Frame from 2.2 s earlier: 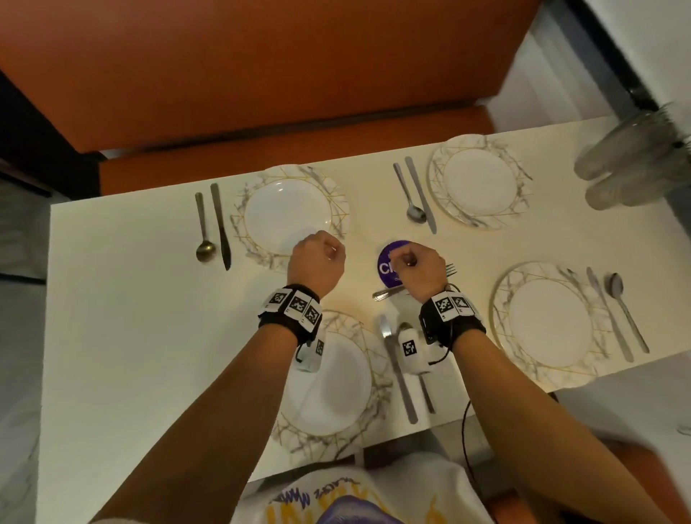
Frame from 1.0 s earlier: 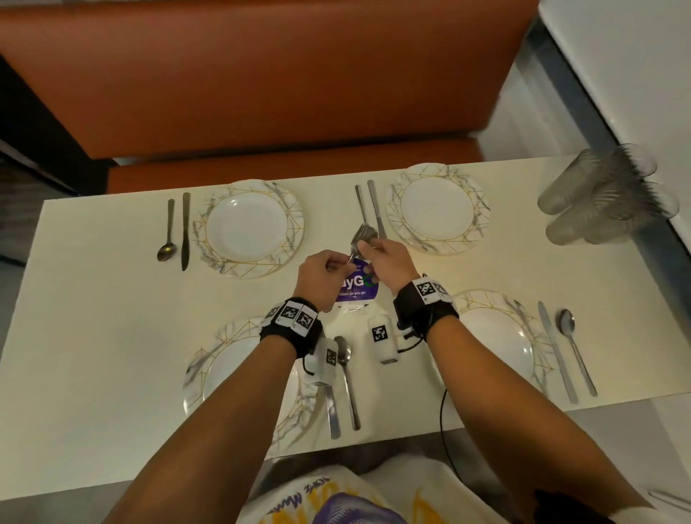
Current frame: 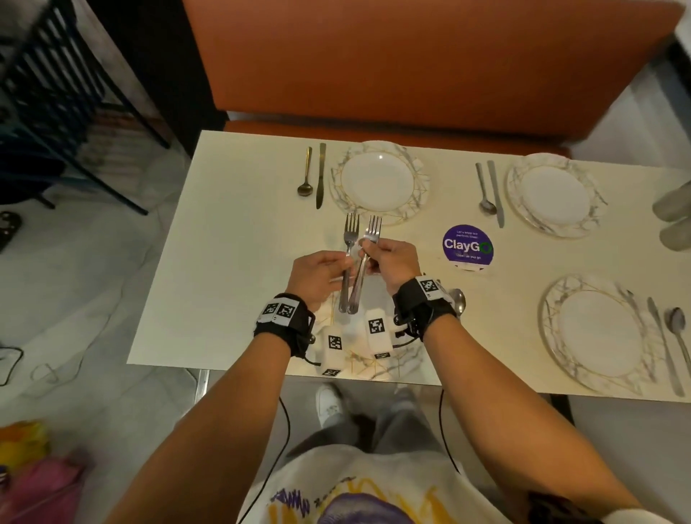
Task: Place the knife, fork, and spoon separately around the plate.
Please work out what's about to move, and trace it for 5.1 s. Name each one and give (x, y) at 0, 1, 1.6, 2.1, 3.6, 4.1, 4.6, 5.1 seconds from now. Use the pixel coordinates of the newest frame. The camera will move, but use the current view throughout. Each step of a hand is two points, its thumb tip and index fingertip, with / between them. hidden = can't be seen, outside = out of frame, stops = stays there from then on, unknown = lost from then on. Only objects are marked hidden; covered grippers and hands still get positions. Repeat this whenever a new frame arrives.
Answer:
silver fork: (348, 259) (296, 309) (298, 312) stops
silver fork: hidden hidden hidden hidden (540, 268) (524, 317) (528, 329) (527, 332)
silver fork: (364, 263) (360, 292) (362, 291) (368, 293) (574, 267) (602, 290) (612, 311) (613, 307)
left hand: (348, 264)/(348, 261) (291, 302)/(293, 313) (293, 304)/(291, 316) (300, 306)/(297, 310) (550, 277)/(543, 272) (523, 323)/(529, 322) (526, 332)/(533, 335) (535, 303)/(528, 314)
right hand: (363, 244)/(359, 247) (361, 273)/(357, 279) (363, 272)/(358, 277) (368, 274)/(364, 279) (559, 256)/(550, 255) (585, 276)/(579, 273) (591, 296)/(591, 292) (595, 291)/(590, 289)

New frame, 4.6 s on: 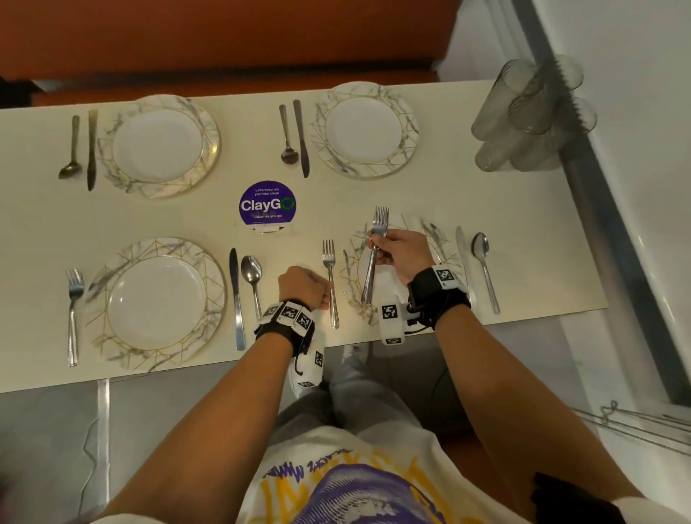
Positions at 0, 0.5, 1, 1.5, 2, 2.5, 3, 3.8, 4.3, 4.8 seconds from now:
silver fork: (374, 255) (368, 251) (343, 228) (342, 173) (410, 117) (427, 136) (422, 131) (426, 119) (419, 120) (419, 120)
silver fork: hidden hidden hidden hidden (407, 100) (401, 112) (391, 121) (380, 125) (305, 146) (182, 146)
left hand: (321, 289)/(328, 290) (317, 258)/(315, 270) (328, 247)/(330, 241) (328, 162)/(327, 157) (397, 95)/(392, 94) (390, 107)/(385, 114) (381, 115)/(374, 125) (368, 119)/(365, 129) (299, 131)/(301, 144) (184, 145)/(198, 157)
right hand: (374, 240)/(369, 236) (370, 235)/(364, 233) (352, 216)/(349, 212) (362, 189)/(362, 186) (414, 127)/(415, 129) (435, 144)/(431, 147) (427, 135)/(428, 141) (432, 110)/(430, 124) (316, 156)/(316, 158) (218, 175)/(218, 177)

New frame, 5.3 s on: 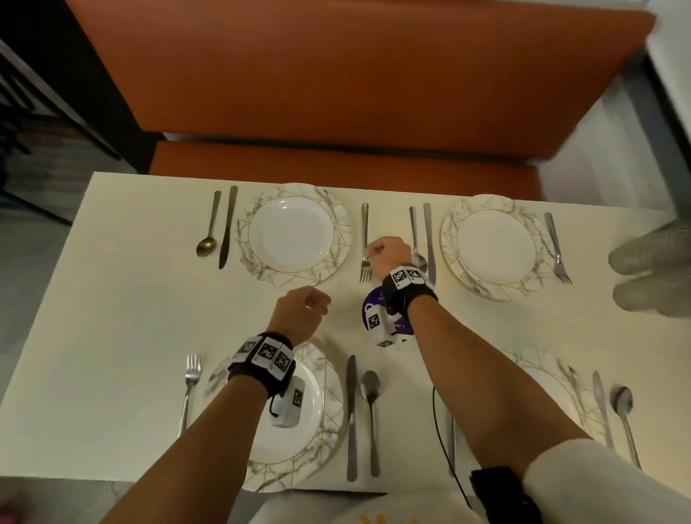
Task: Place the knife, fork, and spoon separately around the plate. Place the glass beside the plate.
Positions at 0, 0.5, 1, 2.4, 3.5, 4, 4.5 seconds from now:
ribbed clear glass: (651, 293) (651, 293) (651, 293) (660, 281) (628, 290) (417, 274) (259, 285)
ribbed clear glass: hidden hidden hidden outside (688, 300) (482, 280) (342, 307)
left hand: (323, 301)/(330, 302) (323, 306)/(329, 305) (322, 302)/(329, 302) outside outside (466, 293)/(432, 246) (274, 302)/(241, 260)
right hand: (374, 247)/(365, 251) (364, 239)/(364, 252) (363, 242)/(364, 254) outside outside (504, 313)/(515, 256) (341, 344)/(345, 282)

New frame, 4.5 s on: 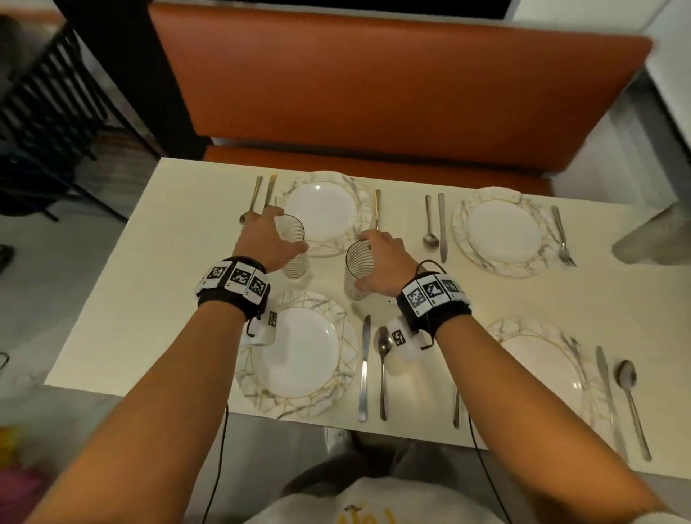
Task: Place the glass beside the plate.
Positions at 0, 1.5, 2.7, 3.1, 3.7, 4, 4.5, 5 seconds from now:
ribbed clear glass: (648, 238) (648, 238) (653, 229) (646, 234) (572, 234) (515, 251) (481, 267) (475, 264)
ribbed clear glass: (676, 238) (676, 238) (674, 233) (661, 238) (607, 248) (566, 274) (572, 298) (579, 304)
left hand: (305, 248)/(280, 215) (328, 225)/(300, 188) outside/(690, 200) outside (641, 240)/(612, 194) (572, 261)/(539, 214) (531, 284)/(497, 239) (529, 284)/(489, 234)
right hand: (358, 287)/(364, 239) (379, 275)/(403, 231) outside outside (660, 250)/(688, 213) (609, 285)/(630, 246) (606, 313)/(627, 274) (610, 318)/(636, 280)

